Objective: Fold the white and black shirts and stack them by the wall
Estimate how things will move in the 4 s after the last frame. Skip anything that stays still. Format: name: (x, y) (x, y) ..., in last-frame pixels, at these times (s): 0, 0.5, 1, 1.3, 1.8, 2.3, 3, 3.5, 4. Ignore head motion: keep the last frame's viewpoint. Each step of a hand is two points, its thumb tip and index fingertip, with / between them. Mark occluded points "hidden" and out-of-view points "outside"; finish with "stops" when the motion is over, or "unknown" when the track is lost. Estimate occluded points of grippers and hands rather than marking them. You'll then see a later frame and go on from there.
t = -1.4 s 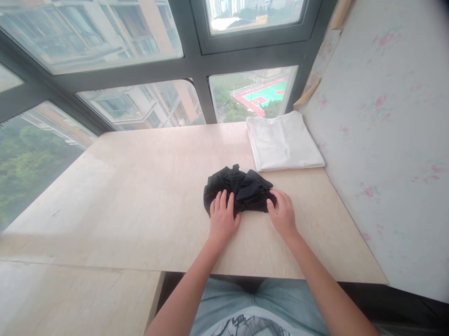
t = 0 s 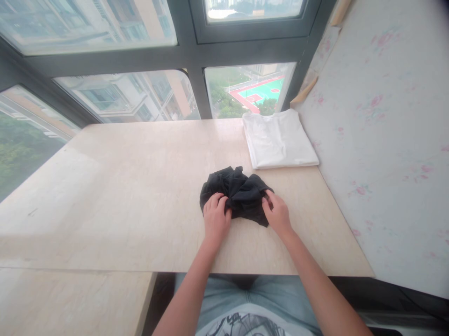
black sleeveless shirt: (236, 193) (235, 194) (227, 197) (228, 198) (222, 200) (226, 199) stops
left hand: (227, 208)/(230, 199) (216, 204)/(221, 199) (186, 200)/(195, 192) (188, 200)/(196, 192) (181, 208)/(181, 200) (217, 190)/(214, 177) (229, 188)/(226, 181) (223, 195)/(221, 192) (228, 196)/(225, 206)
right hand: (265, 199)/(263, 192) (265, 200)/(261, 198) (265, 200)/(261, 198) (266, 199)/(262, 202) (272, 197)/(271, 188) (269, 197)/(264, 194) stops

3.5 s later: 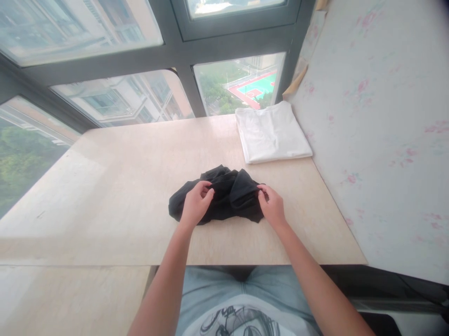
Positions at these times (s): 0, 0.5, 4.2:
black sleeveless shirt: (220, 196) (221, 195) (160, 76)
left hand: (214, 191)/(213, 188) (218, 192)/(216, 201) unknown
right hand: (261, 192)/(257, 188) (264, 191)/(259, 187) outside

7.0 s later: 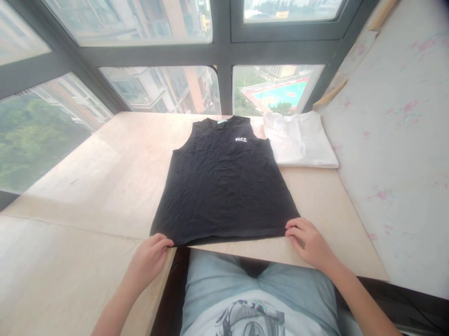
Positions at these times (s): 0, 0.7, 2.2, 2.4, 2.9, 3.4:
left hand: (165, 246)/(173, 245) (224, 261)/(230, 236) (190, 164)/(186, 154) (183, 165)/(179, 156) (212, 147)/(211, 138) (201, 128)/(196, 124)
right hand: (293, 234)/(285, 235) (253, 259)/(245, 234) (248, 149)/(252, 143) (243, 152)/(247, 144) (225, 148)/(224, 141) (232, 126)/(230, 123)

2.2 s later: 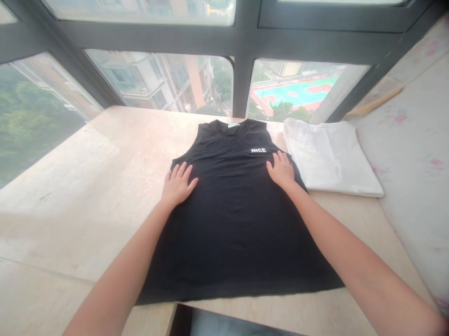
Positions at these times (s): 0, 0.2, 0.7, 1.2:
left hand: (197, 179)/(192, 166) (189, 181)/(183, 168) (225, 159)/(223, 147) (210, 133)/(204, 127)
right hand: (268, 163)/(272, 155) (262, 166)/(266, 157) (240, 161)/(238, 151) (247, 133)/(245, 129)

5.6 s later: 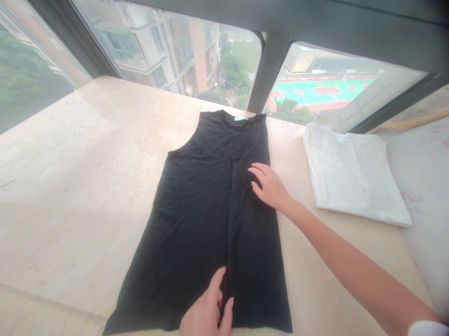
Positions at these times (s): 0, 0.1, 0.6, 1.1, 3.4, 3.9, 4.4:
black sleeveless shirt: (217, 215) (217, 216) (219, 213) (220, 212) (236, 213) (239, 212) (234, 211)
left hand: (222, 301)/(221, 272) (221, 301)/(220, 274) (219, 303)/(219, 277) (135, 299)/(118, 280) unknown
right hand: (255, 181)/(248, 170) (258, 203)/(249, 189) (249, 276)/(240, 250) (237, 300)/(229, 270) (228, 117)/(226, 115) (224, 113)/(223, 109) (229, 160)/(232, 160)

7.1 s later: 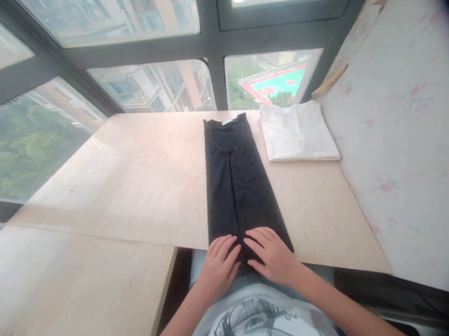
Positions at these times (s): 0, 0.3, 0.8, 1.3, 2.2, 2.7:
black sleeveless shirt: (239, 182) (239, 183) (239, 179) (235, 170) stops
left hand: (235, 261)/(242, 249) (233, 258)/(242, 246) (240, 257)/(245, 242) (230, 234)/(237, 219) (240, 227)/(247, 220) (244, 224)/(249, 221)
right hand: (253, 258)/(244, 242) (258, 253)/(247, 242) (260, 251)/(254, 244) (249, 232)/(245, 224) (253, 223)/(248, 219) (286, 221)/(272, 209)

